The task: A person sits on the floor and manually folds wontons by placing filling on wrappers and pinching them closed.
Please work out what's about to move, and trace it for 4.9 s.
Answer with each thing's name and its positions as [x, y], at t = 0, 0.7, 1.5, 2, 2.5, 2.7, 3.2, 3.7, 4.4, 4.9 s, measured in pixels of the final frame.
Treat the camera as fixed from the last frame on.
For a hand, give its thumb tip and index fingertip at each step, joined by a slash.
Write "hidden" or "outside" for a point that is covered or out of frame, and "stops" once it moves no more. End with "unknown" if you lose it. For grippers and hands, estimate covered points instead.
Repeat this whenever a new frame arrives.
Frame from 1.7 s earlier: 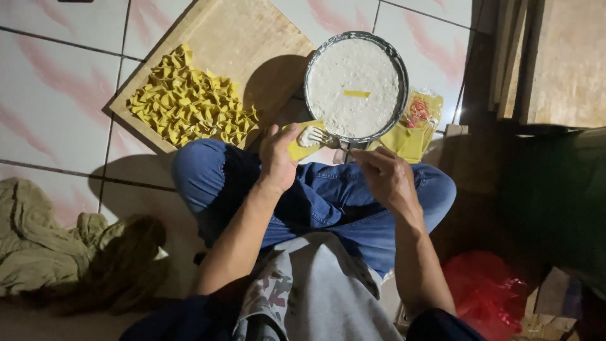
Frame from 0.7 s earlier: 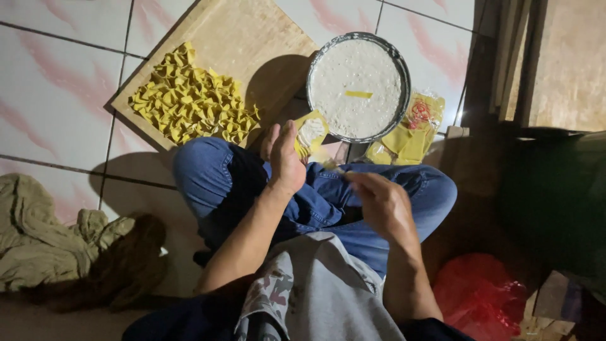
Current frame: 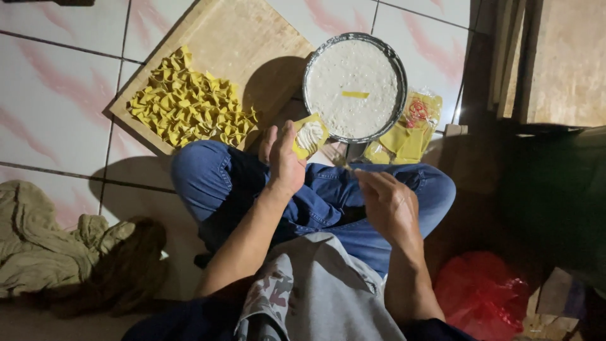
metal fork: [351, 170] [359, 163] [377, 156] [366, 161] [375, 165] [386, 162] [396, 163] [386, 164] [366, 162] [393, 144]
yellow wonton wrapper: [310, 135] [313, 144] [322, 177] [321, 152] [329, 165] [336, 161] [343, 162] [347, 169] [336, 179] [272, 100]
left hand: [287, 126]/[273, 125] [299, 124]/[284, 122] [328, 154]/[326, 173] [311, 135]/[281, 121] [331, 142]/[338, 150] [328, 163]/[339, 150] [339, 170]/[333, 151] [340, 169]/[342, 163] [338, 175]/[343, 162] [272, 108]/[271, 104]
right hand: [361, 180]/[352, 173] [382, 178]/[374, 177] [397, 156]/[400, 164] [348, 172]/[354, 157] [347, 173]/[350, 162] [354, 170]/[360, 159] [357, 169]/[365, 160] [348, 173]/[353, 167] [334, 176]/[347, 174] [377, 158]/[384, 144]

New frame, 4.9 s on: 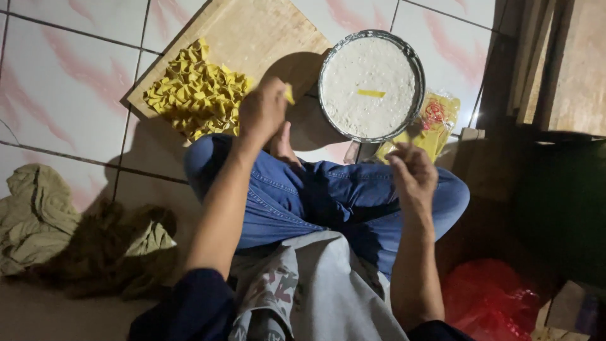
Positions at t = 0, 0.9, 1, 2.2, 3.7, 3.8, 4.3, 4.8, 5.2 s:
metal fork: [407, 144] [441, 140] [442, 140] [416, 121] [362, 138] [364, 136] [366, 132] [358, 133] [334, 128]
yellow wonton wrapper: [287, 95] [260, 96] [260, 96] hidden [255, 94] stops
left hand: [286, 103]/[286, 98] [258, 101]/[261, 99] [257, 99]/[260, 98] [266, 87]/[269, 86] [308, 106]/[299, 109] [304, 106]/[301, 111] [303, 98]/[299, 112] [295, 100]/[297, 106] [288, 100]/[292, 103]
right hand: [390, 157]/[398, 143] [423, 158]/[425, 148] [422, 158]/[426, 146] [395, 135]/[401, 135] [371, 152]/[358, 138] [376, 155]/[364, 137] [374, 156]/[367, 137] [364, 139]/[355, 131] [347, 153]/[338, 136]

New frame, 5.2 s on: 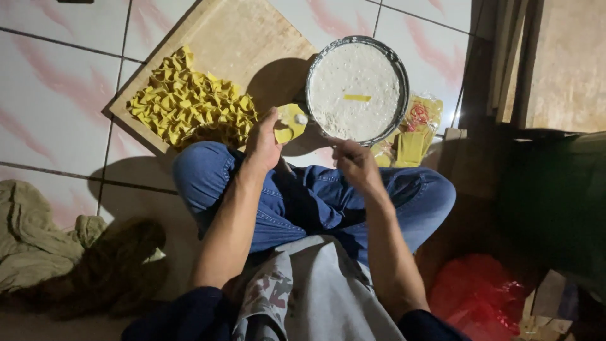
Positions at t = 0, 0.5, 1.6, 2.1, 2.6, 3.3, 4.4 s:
metal fork: [324, 134] [312, 133] [349, 132] [345, 137] [316, 145] stops
right hand: [338, 158]/[329, 141] [329, 160]/[324, 147] [362, 150]/[352, 140] [355, 149]/[345, 140] [330, 160]/[320, 151] stops

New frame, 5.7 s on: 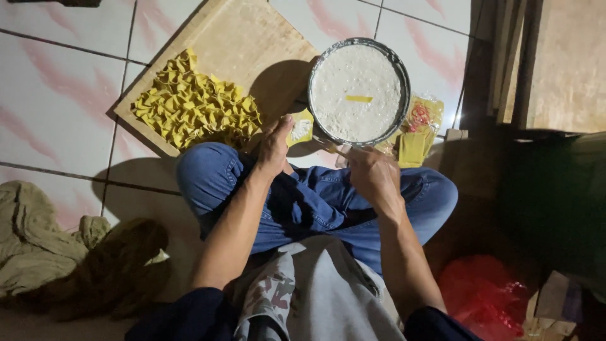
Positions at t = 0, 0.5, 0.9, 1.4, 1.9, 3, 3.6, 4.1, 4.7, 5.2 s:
metal fork: [340, 152] [338, 147] [345, 148] [344, 152] [341, 146] [349, 146] [357, 147] [386, 129] [353, 160] [377, 153]
yellow wonton wrapper: [299, 128] [308, 140] [311, 147] [314, 159] [313, 168] [319, 170] [322, 172] [315, 145] [319, 150] [331, 155]
left hand: [294, 114]/[299, 125] [309, 125]/[311, 135] [316, 132]/[314, 140] [306, 144]/[311, 134] [321, 138]/[306, 149] [294, 157]/[280, 123] [308, 163]/[309, 166] [311, 127]/[308, 135] [304, 132]/[276, 127] [314, 152]/[290, 120]
right hand: [350, 159]/[346, 159] [360, 158]/[351, 159] [370, 152]/[364, 150] [366, 152]/[359, 164] [359, 138]/[358, 153] [363, 142]/[358, 147] [370, 141]/[366, 141] [391, 150]/[390, 138] [334, 163]/[338, 163] [344, 161]/[349, 152]

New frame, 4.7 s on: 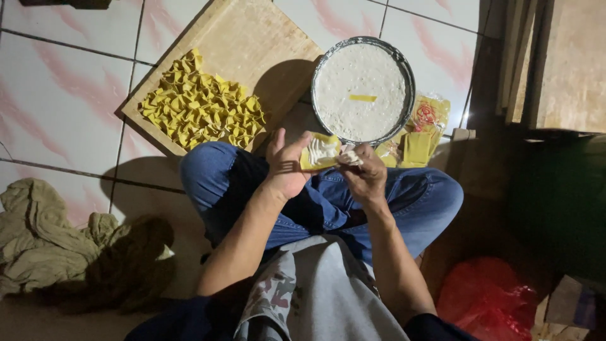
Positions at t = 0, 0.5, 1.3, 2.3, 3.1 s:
metal fork: [355, 161] [379, 155] [399, 165] [374, 184] [354, 147]
yellow wonton wrapper: [321, 152] [333, 156] [348, 163] [337, 179] [329, 172]
left hand: [306, 133]/[279, 128] [316, 153]/[292, 121] [331, 180]/[325, 154] [335, 176]/[333, 180] [324, 169]/[332, 166]
right hand: [336, 164]/[340, 165] [346, 162]/[351, 153] [356, 168]/[369, 152] [336, 182]/[349, 166] [341, 174]/[354, 152]

